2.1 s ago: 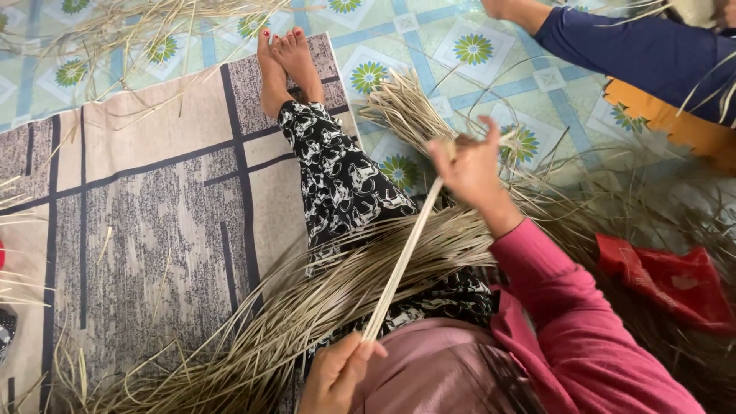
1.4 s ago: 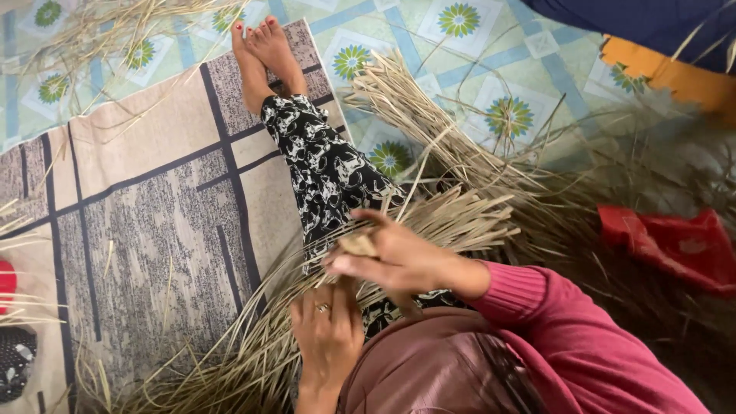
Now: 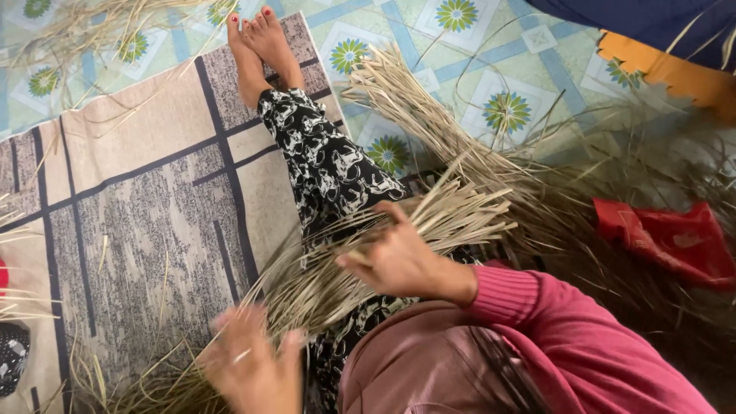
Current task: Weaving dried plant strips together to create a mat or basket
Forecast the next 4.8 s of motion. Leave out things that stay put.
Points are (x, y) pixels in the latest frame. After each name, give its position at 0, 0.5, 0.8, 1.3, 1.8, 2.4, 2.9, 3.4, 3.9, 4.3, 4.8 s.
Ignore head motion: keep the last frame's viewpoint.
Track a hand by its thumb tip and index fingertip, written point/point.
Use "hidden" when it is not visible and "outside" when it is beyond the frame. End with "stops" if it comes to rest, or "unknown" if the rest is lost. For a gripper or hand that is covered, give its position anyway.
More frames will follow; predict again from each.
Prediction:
flat bamboo scraper: (362, 256) (359, 262) (370, 201) (441, 114) (346, 259) (448, 110) (382, 296) (383, 288) (363, 186) (375, 153) (327, 261)
small bunch of dried plant strips: (420, 207) (359, 278) (365, 259) (359, 232) (352, 286) (367, 234) (230, 293) (266, 305) (347, 298) (330, 284) (324, 276)
left hand: (295, 335)/(252, 314) (361, 294)/(365, 293) (358, 299)/(363, 309) (335, 290)/(348, 297) (352, 301)/(354, 310) (332, 296)/(334, 301) (362, 305)/(357, 298) (364, 308)/(363, 304) (328, 307)/(329, 296) (283, 374)/(280, 361) (349, 290)/(345, 281)
right hand: (345, 255)/(356, 258) (334, 261)/(365, 270) (347, 193)/(376, 210) (411, 109)/(424, 124) (321, 255)/(356, 266) (435, 104)/(449, 133) (333, 284)/(364, 290) (341, 285)/(368, 292) (346, 179)/(385, 201) (367, 150)/(397, 174) (311, 262)/(351, 270)

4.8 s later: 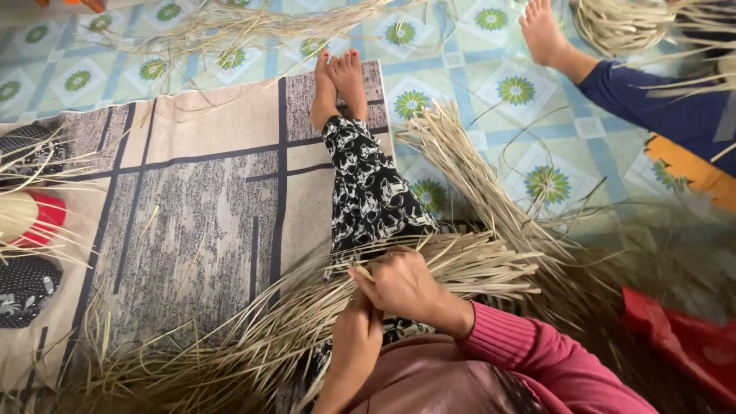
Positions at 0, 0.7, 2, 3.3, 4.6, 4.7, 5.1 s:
flat bamboo scraper: (368, 275) (435, 221) (408, 322) (435, 266) (384, 296) (383, 300) (409, 259)
small bunch of dried plant strips: (360, 290) (399, 296) (378, 326) (298, 257) (100, 313) (170, 280) (315, 280)
left hand: (379, 309)/(376, 301) (394, 321)/(394, 330) (376, 305)/(388, 321) (314, 289)/(330, 279) (35, 393)/(20, 386) (78, 369)/(89, 376) (225, 295)/(230, 297)
right hand: (354, 272)/(386, 289) (393, 222)/(414, 239) (380, 312)/(369, 298) (448, 234)/(418, 237) (354, 282)/(351, 293) (351, 286)/(344, 298) (397, 220)/(382, 215)

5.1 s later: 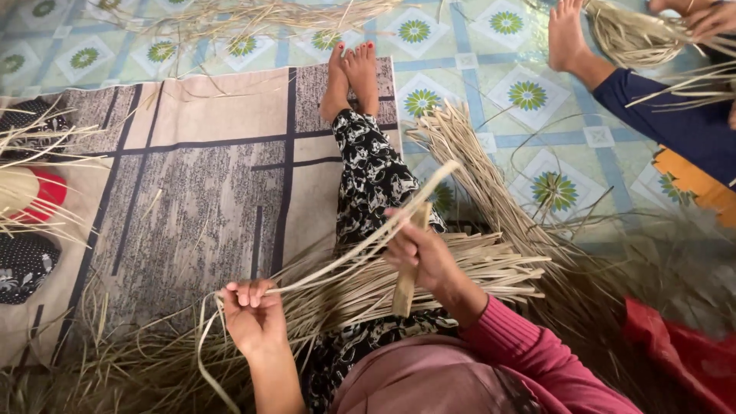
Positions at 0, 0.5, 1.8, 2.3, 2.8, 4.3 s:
flat bamboo scraper: (412, 259) (495, 245) (511, 231) (467, 288) (447, 285) (464, 257)
small bunch of dried plant strips: (316, 276) (353, 277) (422, 251) hidden hidden hidden
left hand: (223, 288)/(229, 290) (222, 308)/(228, 303) (374, 260)/(379, 254) (405, 324)/(390, 275) (414, 302)/(406, 264) (387, 269)/(390, 249)
right hand: (402, 220)/(386, 214) (483, 226)/(484, 218) (503, 237)/(507, 228) (439, 276)/(435, 254) (443, 274)/(433, 257) (446, 248)/(424, 241)

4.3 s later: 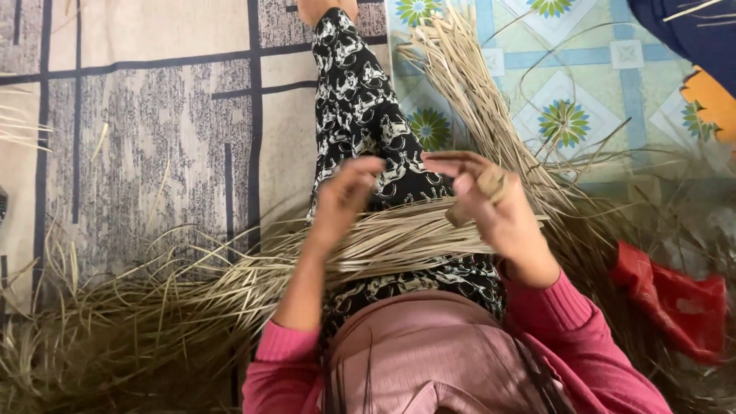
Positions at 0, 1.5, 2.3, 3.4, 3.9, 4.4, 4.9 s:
flat bamboo scraper: (481, 192) (481, 68) (466, 55) (421, 58) (447, 51) (468, 94) (618, 214)
small bunch of dried plant strips: hidden hidden hidden (380, 62) (413, 69) (450, 97) (534, 143)
left hand: (376, 189)/(381, 167) (350, 97)/(338, 63) (346, 97)/(333, 61) (382, 59)/(372, 43) (410, 78)/(422, 64) (455, 100)/(460, 109) (565, 120)/(569, 124)
right hand: (459, 179)/(431, 167) (473, 75)/(484, 69) (461, 61)/(467, 61) (391, 82)/(394, 74) (410, 52)/(411, 52) (453, 70)/(445, 66) (542, 173)/(579, 169)

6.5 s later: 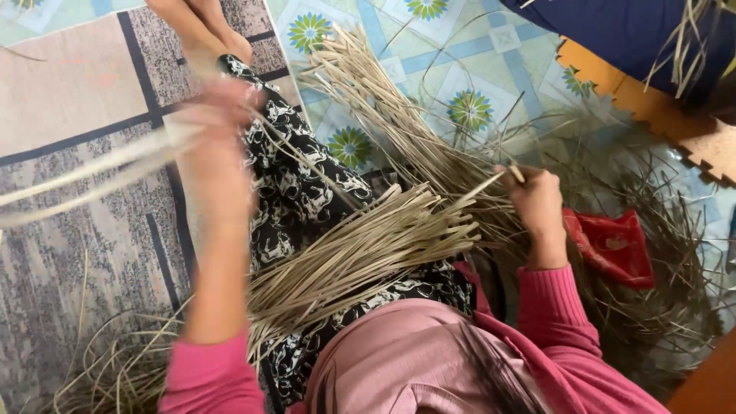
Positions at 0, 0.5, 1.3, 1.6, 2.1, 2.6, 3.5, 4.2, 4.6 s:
flat bamboo scraper: (517, 175) (493, 185) (505, 168) (463, 186) (349, 252) (325, 233) (337, 207) (331, 207) (312, 221)
small bunch of dried plant strips: (259, 121) (453, 183) (281, 199) (207, 205) (268, 181) (251, 191) (309, 241) (336, 234) (319, 236)
left hand: (207, 104)/(248, 105) (457, 185)/(459, 204) unknown
right hand: (499, 175)/(503, 181) (482, 185)/(486, 191) (489, 180)/(499, 172) (473, 149)/(446, 137) (337, 218)/(325, 234) (324, 222)/(307, 227) (348, 217)/(329, 218) (332, 213)/(349, 232) (316, 238)/(323, 258)

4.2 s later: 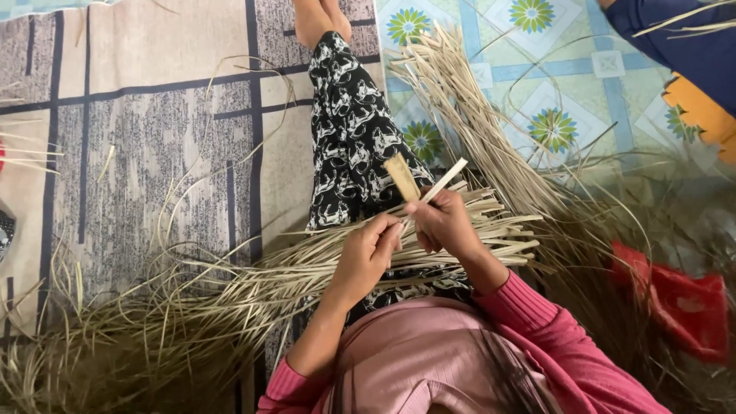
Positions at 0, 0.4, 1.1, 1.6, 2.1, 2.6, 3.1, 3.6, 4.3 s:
flat bamboo scraper: (409, 193) (389, 203) (414, 208) (431, 179) (379, 216) (437, 190) (394, 209) stops
small bunch of dried plant strips: (408, 219) (392, 217) (394, 236) (351, 211) (393, 226) (394, 231) (395, 224) (408, 222) (391, 233)
left hand: (400, 230)/(409, 234) (387, 230)/(395, 236) (373, 248)/(378, 251) (337, 235)/(335, 231) (385, 241)/(387, 241) (360, 248)/(360, 248) (385, 226)/(388, 229) (386, 238)/(392, 239) (383, 239)/(384, 247)
right hand: (409, 199)/(420, 221) (389, 219)/(390, 239) (425, 196)/(431, 235) (432, 195)/(438, 204) (384, 226)/(400, 261) (447, 186)/(436, 216) (402, 218)/(412, 241) (392, 226)/(400, 251) (409, 212)/(415, 250)

